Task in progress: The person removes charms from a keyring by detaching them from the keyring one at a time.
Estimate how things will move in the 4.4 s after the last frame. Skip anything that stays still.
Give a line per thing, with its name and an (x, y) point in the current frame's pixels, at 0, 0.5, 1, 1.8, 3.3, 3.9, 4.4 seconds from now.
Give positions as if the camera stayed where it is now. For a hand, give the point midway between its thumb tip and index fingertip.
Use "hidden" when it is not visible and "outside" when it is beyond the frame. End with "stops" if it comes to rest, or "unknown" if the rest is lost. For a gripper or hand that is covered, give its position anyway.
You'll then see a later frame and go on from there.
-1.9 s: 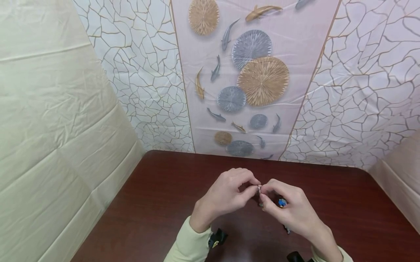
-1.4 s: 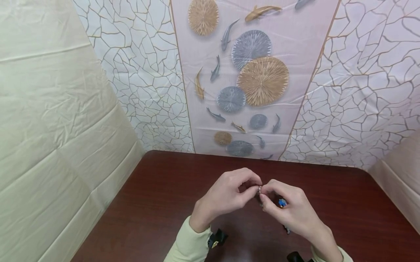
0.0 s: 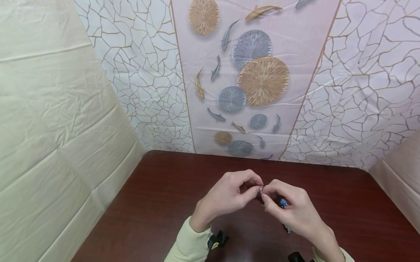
silver keys on a keyring: (260, 196) (258, 196) (257, 196) (258, 195) (215, 201) (197, 206) (193, 207)
left hand: (263, 187) (259, 188) (261, 187) (260, 186) (224, 191) (209, 197) (201, 198)
right hand: (267, 197) (267, 197) (267, 196) (265, 196) (267, 216) (266, 222) (267, 221)

